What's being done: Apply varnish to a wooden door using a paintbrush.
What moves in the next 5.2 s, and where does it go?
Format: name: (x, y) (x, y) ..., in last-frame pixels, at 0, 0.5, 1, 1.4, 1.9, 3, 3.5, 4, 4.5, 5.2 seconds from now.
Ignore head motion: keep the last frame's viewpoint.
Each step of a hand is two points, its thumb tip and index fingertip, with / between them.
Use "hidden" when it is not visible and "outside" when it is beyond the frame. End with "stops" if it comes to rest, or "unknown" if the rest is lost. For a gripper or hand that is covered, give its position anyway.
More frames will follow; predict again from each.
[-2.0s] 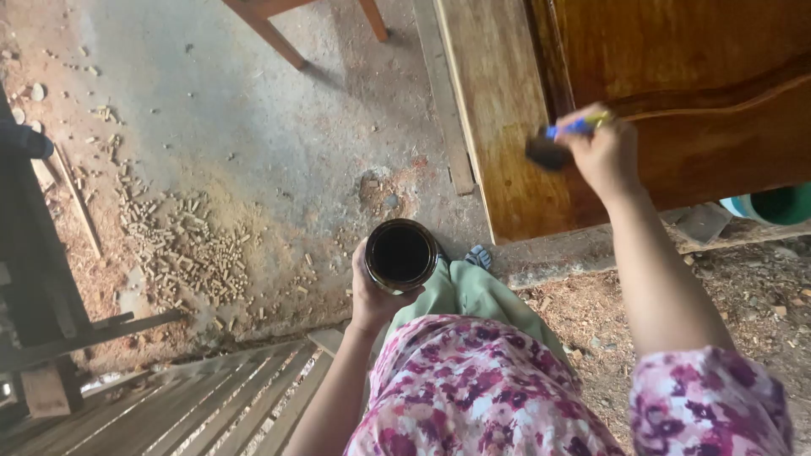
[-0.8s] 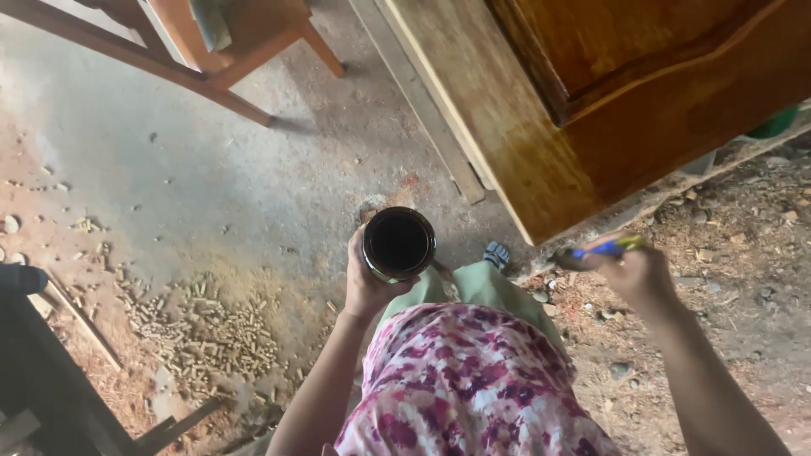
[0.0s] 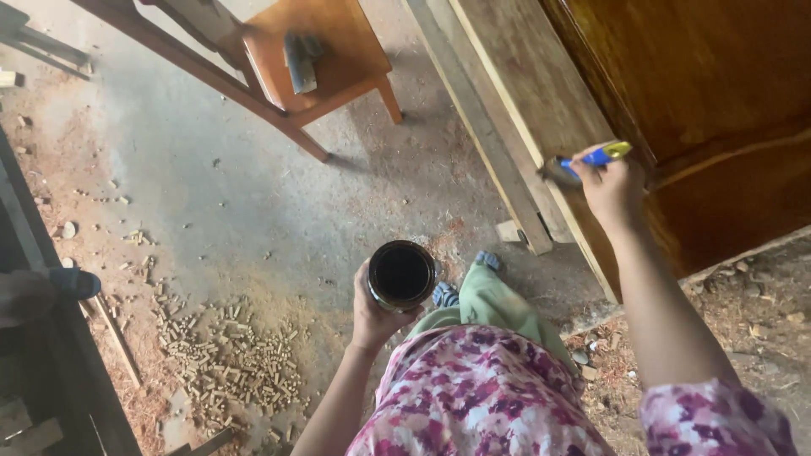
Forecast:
open varnish can: (400, 275) (429, 223) (426, 209) (422, 213) (425, 213) (481, 205) (499, 205) (508, 181) (438, 204) (401, 201)
paintbrush with blue and yellow handle: (583, 161) (464, 195) (443, 206) (434, 220) (440, 220) (524, 183) (605, 190) (679, 216) (640, 158) (576, 69)
left hand: (421, 309)/(371, 260) (445, 262)/(399, 203) (449, 246)/(403, 187) (441, 247)/(398, 191) (443, 250)/(395, 193) (486, 247)/(449, 175) (497, 245)/(470, 176) (517, 225)/(479, 151) (455, 241)/(411, 186) (428, 233)/(372, 191)
right hand: (575, 158)/(584, 154) (464, 200)/(464, 194) (439, 216)/(441, 200) (428, 232)/(431, 216) (437, 229)/(442, 214) (515, 191)/(528, 178) (597, 180)/(603, 181) (732, 213)/(739, 218) (636, 140)/(658, 142) (580, 61)/(597, 64)

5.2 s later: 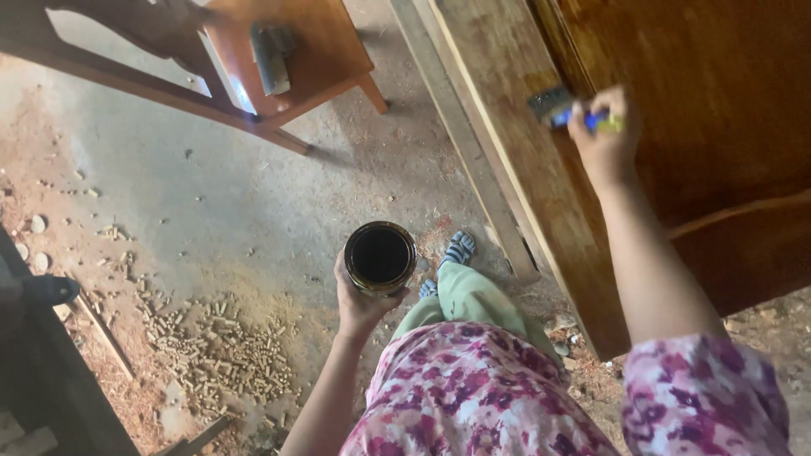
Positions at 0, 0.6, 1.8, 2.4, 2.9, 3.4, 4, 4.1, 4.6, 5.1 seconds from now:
open varnish can: (379, 257) (397, 270) (389, 276) (365, 285) (384, 264) (376, 239) (381, 218) (383, 211) (377, 181) (385, 188)
paintbrush with blue and yellow handle: (572, 115) (617, 274) (606, 306) (651, 208) (745, 245) (679, 144) (688, 247) (692, 239) (683, 176) (707, 204)
left hand: (408, 291)/(347, 247) (417, 309)/(369, 254) (410, 313)/(363, 260) (391, 317)/(338, 274) (405, 299)/(358, 249) (401, 274)/(350, 225) (406, 255)/(356, 200) (406, 247)/(360, 195) (399, 220)/(354, 161) (406, 229)/(362, 167)
right hand: (576, 106)/(595, 114) (610, 263)/(623, 273) (604, 305)/(619, 316) (649, 191)/(663, 198) (749, 227)/(760, 238) (661, 129)/(674, 142) (680, 250)/(688, 249) (678, 241)/(686, 243) (672, 171)/(678, 170) (702, 209)/(698, 207)

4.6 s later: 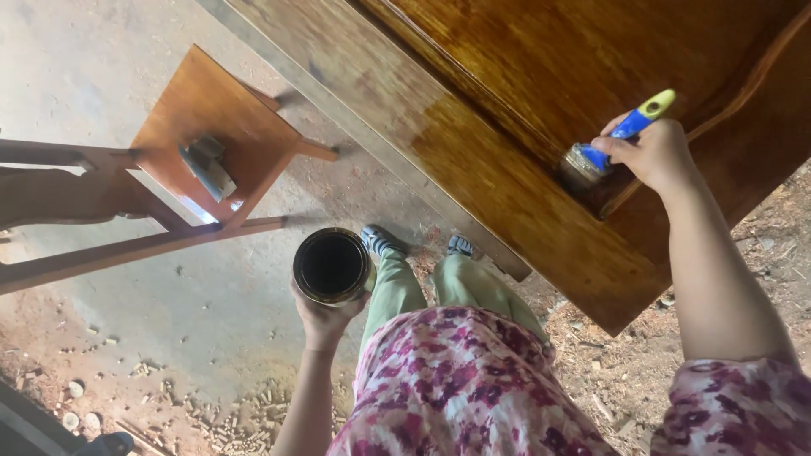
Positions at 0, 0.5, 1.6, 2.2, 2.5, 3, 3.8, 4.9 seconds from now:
open varnish can: (333, 266) (343, 270) (344, 274) (325, 283) (302, 280) (272, 233) (185, 211) (230, 181)
paintbrush with blue and yellow handle: (610, 142) (643, 159) (623, 197) (549, 129) (462, 45) (594, 164) (630, 186) (729, 134)
left hand: (369, 291)/(305, 259) (378, 298)/(314, 261) (381, 298)/(317, 265) (362, 306)/(296, 281) (339, 299)/(269, 277) (305, 258)/(257, 220) (219, 241)/(161, 189) (262, 215)/(200, 164)
right hand: (597, 142)/(603, 137) (640, 166)/(637, 164) (627, 197)/(631, 197) (535, 124)/(544, 125) (450, 42)/(457, 41) (591, 164)/(594, 162) (621, 177)/(635, 183) (746, 120)/(760, 129)

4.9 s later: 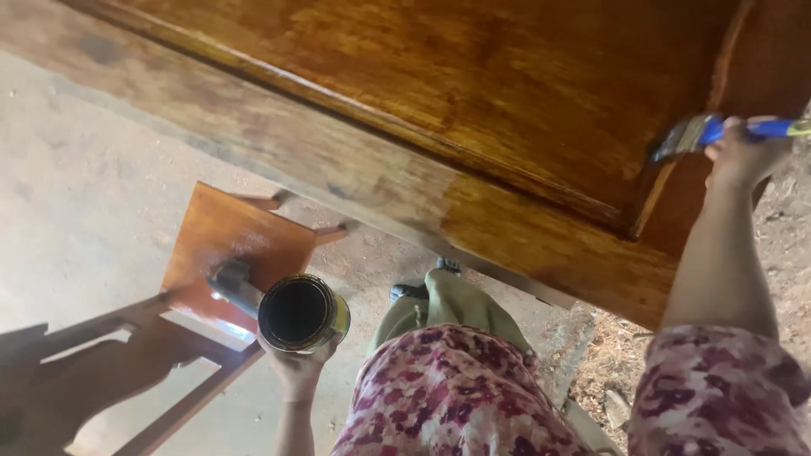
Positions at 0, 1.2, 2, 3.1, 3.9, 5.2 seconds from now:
open varnish can: (302, 314) (352, 294) (308, 298) (230, 295) (205, 289) (272, 267)
paintbrush with blue and yellow handle: (727, 130) (753, 47) (599, 196) (518, 196) (441, 167) (610, 299)
left hand: (339, 336)/(271, 307) (391, 314)/(319, 287) (345, 324)/(276, 288) (257, 327)/(202, 280) (230, 320)/(182, 271) (296, 304)/(249, 248)
right hand: (739, 116)/(755, 121) (748, 40)/(756, 40) (595, 182)/(607, 188) (526, 187)/(532, 188) (438, 159)/(443, 161) (604, 283)/(611, 293)

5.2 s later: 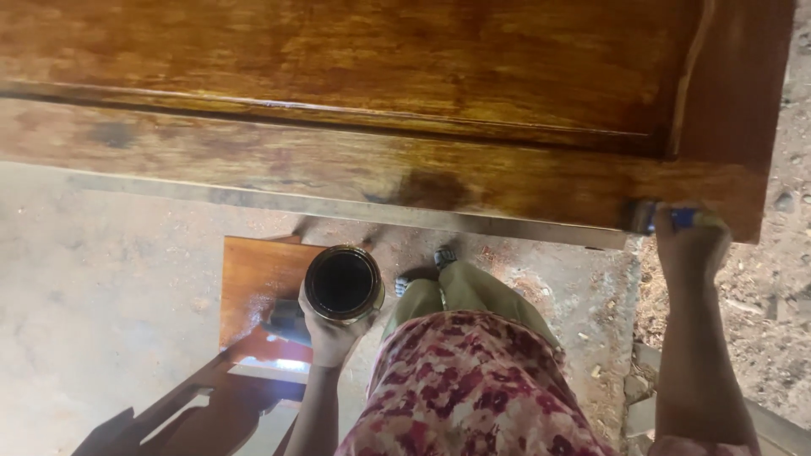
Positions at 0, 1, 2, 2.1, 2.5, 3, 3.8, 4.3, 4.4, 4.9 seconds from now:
open varnish can: (343, 284) (303, 273) (287, 232) (296, 228) (312, 214) (316, 193) (189, 141) (118, 127) (108, 125) (116, 126)
paintbrush with blue and yellow handle: (672, 218) (308, 262) (320, 202) (325, 195) (342, 183) (397, 153) (396, 166) (505, 169) (505, 153) (268, 126)
left hand: (377, 312)/(316, 273) (333, 298)/(269, 260) (322, 258)/(247, 218) (327, 257)/(252, 215) (331, 240)/(264, 200) (342, 224)/(270, 178) (223, 175)/(173, 128) (146, 159)/(110, 106) (134, 156)/(101, 103) (145, 159)/(94, 102)
right hand: (661, 204)/(670, 212) (295, 276)/(300, 263) (310, 206)/(317, 198) (314, 198)/(321, 190) (329, 185)/(339, 178) (397, 145)/(403, 141) (402, 163)/(416, 162) (508, 163)/(523, 167) (501, 148)/(510, 154) (256, 126)/(271, 126)

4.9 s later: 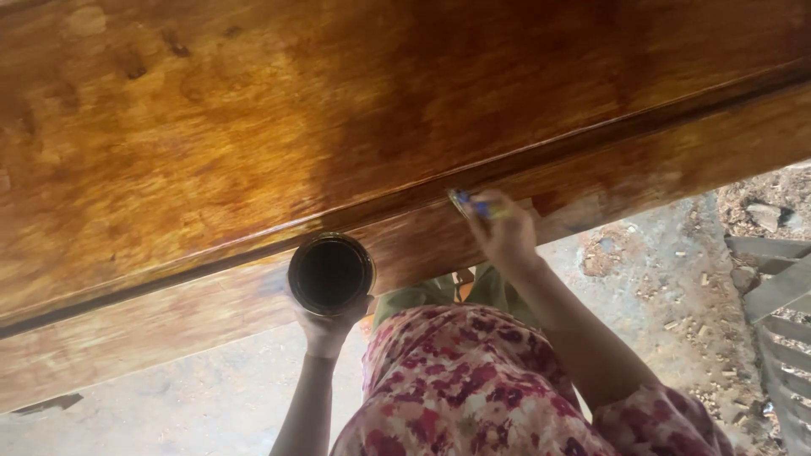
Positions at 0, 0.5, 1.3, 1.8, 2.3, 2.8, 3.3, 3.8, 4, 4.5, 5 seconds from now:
open varnish can: (331, 274) (329, 279) (350, 266) (365, 260) (353, 261) (350, 261) (347, 266) (295, 290) (271, 295) (272, 296) (288, 287)
paintbrush with blue and yellow handle: (474, 205) (685, 194) (658, 215) (588, 201) (687, 166) (573, 179) (679, 131) (413, 215) (414, 210) (559, 140) (455, 165)
left hand: (370, 292)/(302, 261) (368, 301)/(300, 264) (385, 291)/(330, 250) (406, 275)/(349, 235) (394, 280)/(334, 242) (393, 271)/(340, 237) (391, 272)/(336, 240) (340, 298)/(272, 270) (315, 305)/(245, 279) (316, 311)/(244, 287) (331, 287)/(275, 266)
right hand: (465, 211)/(471, 203) (682, 193)/(695, 188) (673, 213)/(688, 214) (577, 221)/(563, 220) (697, 157)/(719, 160) (557, 179)/(552, 174) (686, 117)/(701, 112) (389, 236)/(390, 228) (393, 212)/(409, 211) (552, 140)/(557, 133) (455, 164)/(455, 169)

